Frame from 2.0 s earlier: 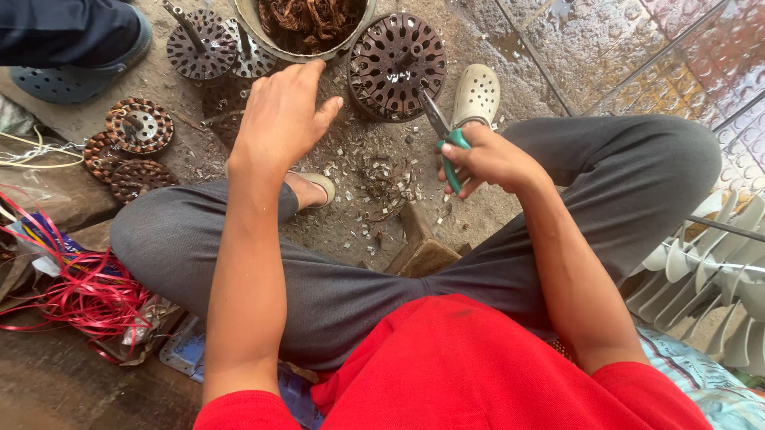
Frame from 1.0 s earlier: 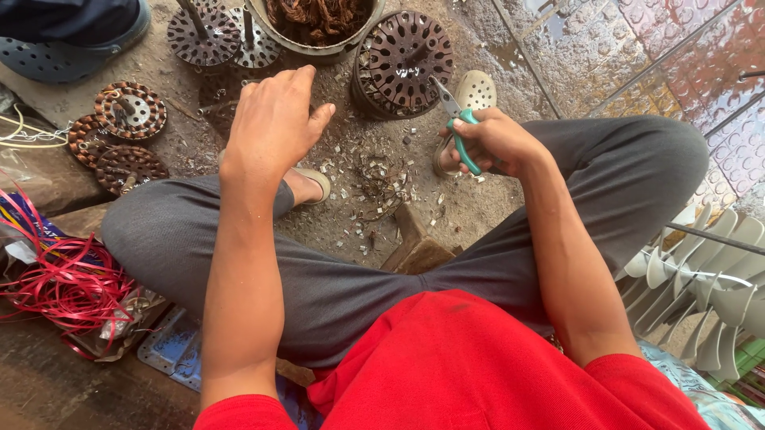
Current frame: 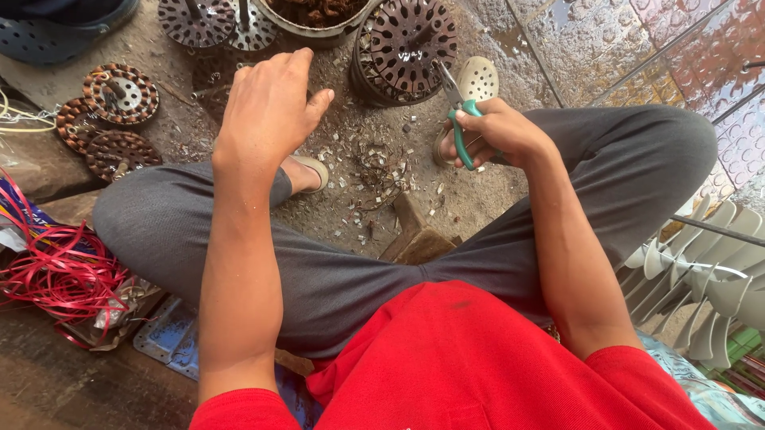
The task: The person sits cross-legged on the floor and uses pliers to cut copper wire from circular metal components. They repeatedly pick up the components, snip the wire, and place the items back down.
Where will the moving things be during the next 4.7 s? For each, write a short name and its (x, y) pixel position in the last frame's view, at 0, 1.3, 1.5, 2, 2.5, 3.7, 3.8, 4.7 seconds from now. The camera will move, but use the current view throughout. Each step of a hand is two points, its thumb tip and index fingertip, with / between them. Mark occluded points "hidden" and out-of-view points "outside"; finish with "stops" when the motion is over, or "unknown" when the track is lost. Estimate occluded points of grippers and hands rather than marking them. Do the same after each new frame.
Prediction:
green-handled needle-nose pliers: (459, 107) (561, 45) (633, 58) (479, 127) (437, 141) (453, 82) (468, 106) (478, 72)
left hand: (329, 92)/(305, 54) (331, 97)/(308, 62) (335, 98)/(314, 56) (337, 98)/(315, 61) (339, 89)/(311, 40) (343, 90)/(317, 45) (342, 88)/(315, 38) (355, 94)/(331, 46)
right hand: (458, 111)/(450, 127) (520, 79)/(534, 43) (581, 63)/(604, 49) (461, 154)/(463, 146) (433, 166)/(439, 150) (456, 109)/(475, 91) (470, 127)/(484, 121) (486, 89)/(500, 76)

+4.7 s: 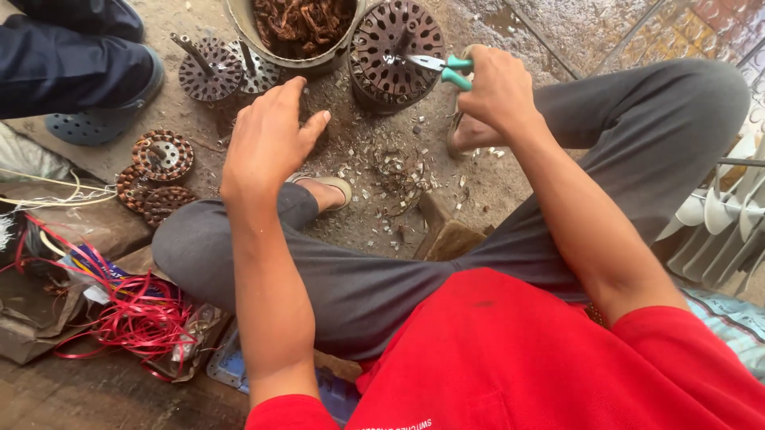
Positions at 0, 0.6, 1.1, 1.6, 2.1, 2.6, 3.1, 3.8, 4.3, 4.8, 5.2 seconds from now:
green-handled needle-nose pliers: (446, 68) (470, 38) (496, 43) (443, 135) (408, 195) (406, 193) (404, 198) (411, 196) (446, 192) stops
bare slotted metal stator with shaft: (398, 48) (398, 48) (398, 48) (398, 48) (386, 69) (288, 96) (246, 179) (244, 145) stops
copper-wound stator with shaft: (171, 205) (171, 205) (171, 205) (171, 205) (171, 205) (171, 205) (171, 205) (171, 205) (171, 205) (172, 224) (184, 224)
left hand: (323, 114)/(295, 76) (327, 119)/(299, 83) (330, 115)/(301, 78) (339, 108)/(312, 71) (406, 47)/(386, 34) (252, 82)/(268, 94) (230, 165)/(225, 174) (88, 215)/(83, 219) (190, 252)/(178, 256) (188, 224)/(188, 236) (198, 238)/(199, 239)
right hand: (457, 82)/(468, 67) (480, 65)/(491, 57) (483, 62)/(487, 63) (458, 155)/(461, 147) (415, 217)/(422, 204) (421, 214)/(423, 198) (419, 213)/(418, 201) (420, 214)/(425, 202) (450, 212)/(456, 197) stops

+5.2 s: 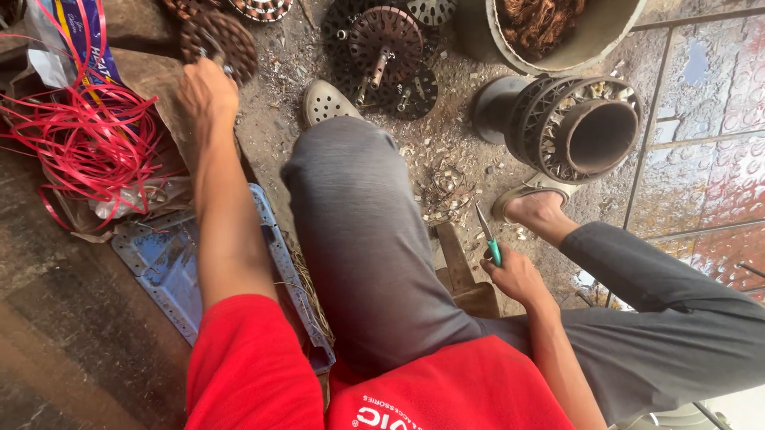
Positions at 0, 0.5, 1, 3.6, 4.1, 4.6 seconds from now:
green-handled needle-nose pliers: (493, 244) (485, 239) (470, 239) (563, 198) (470, 157) hidden
copper-wound stator with shaft: (220, 49) (235, 40) (259, 25) (586, 111) stops
left hand: (219, 75)/(216, 76) (252, 134)/(255, 126) (223, 4)/outside unknown
right hand: (485, 262)/(491, 256) (479, 258)/(488, 251) (481, 265)/(478, 251) (550, 217)/(542, 186) (466, 173)/(460, 167) (436, 100)/(433, 99)

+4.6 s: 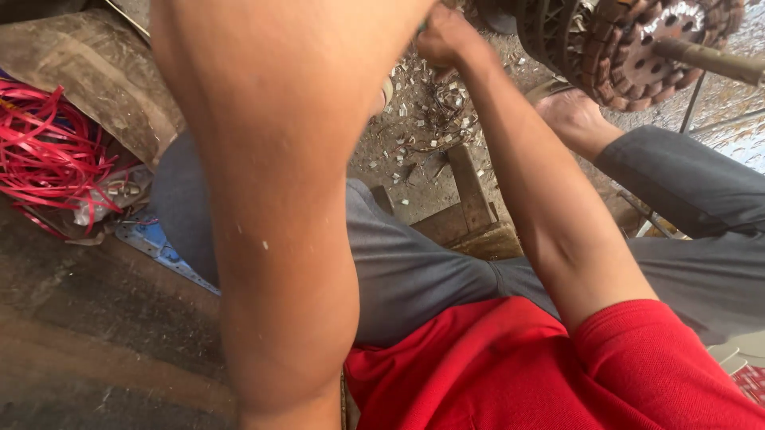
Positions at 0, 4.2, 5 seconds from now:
left hand: (399, 29)/(359, 3) (617, 79)/(621, 39) (575, 81)/(641, 17)
right hand: (423, 32)/(419, 28) (584, 206)/(580, 197) (581, 207)/(574, 203)

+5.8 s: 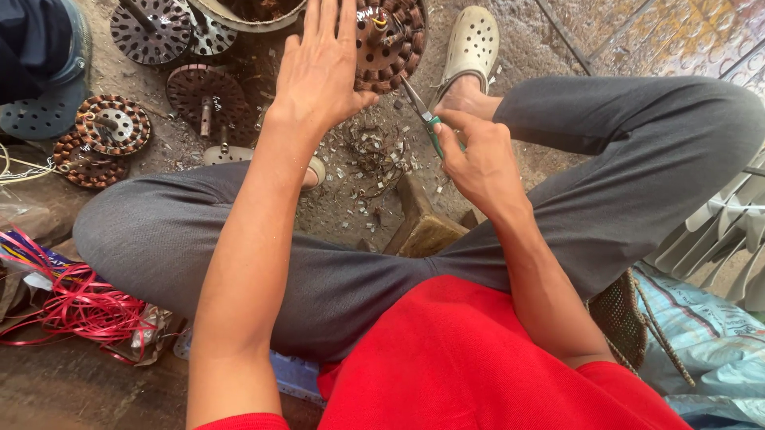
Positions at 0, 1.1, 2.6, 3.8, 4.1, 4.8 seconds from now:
green-handled needle-nose pliers: (428, 119) (417, 106) (433, 110) (439, 108) (433, 116) (438, 121)
copper-wound stator with shaft: (382, 42) (382, 42) (386, 27) (353, 47) (362, 45) (368, 42)
left hand: (370, 97)/outside (379, 96)/(357, 8) (380, 95)/outside outside/(409, 10) outside/(413, 4) outside
right hand: (439, 126)/(438, 112) (417, 121)/(431, 98) (418, 129)/(439, 119) (448, 116)/(457, 107) (431, 146)/(436, 125) (445, 131)/(454, 121)

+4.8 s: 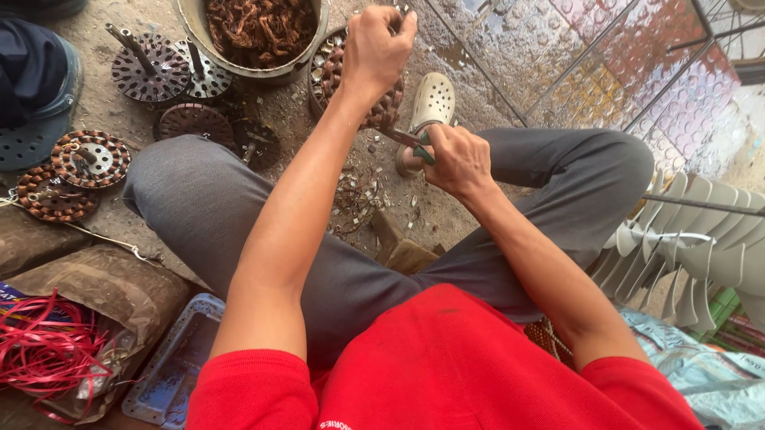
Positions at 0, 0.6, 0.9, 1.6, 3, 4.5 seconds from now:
green-handled needle-nose pliers: (418, 142) (441, 163) (425, 174) (431, 165) (427, 111) (434, 125)
copper-wound stator with shaft: (360, 84) (371, 72) stops
left hand: (409, 15)/(401, 48) (432, 145)/(434, 115) (408, 152)/(412, 137) (328, 84)/(300, 63) (382, 127)/(348, 16) (379, 130)/(354, 20)
right hand: (425, 150)/(431, 141) (446, 198)/(426, 191) (435, 203)/(407, 191) (440, 188)/(426, 176) (423, 112)/(432, 107) (432, 144)/(440, 141)

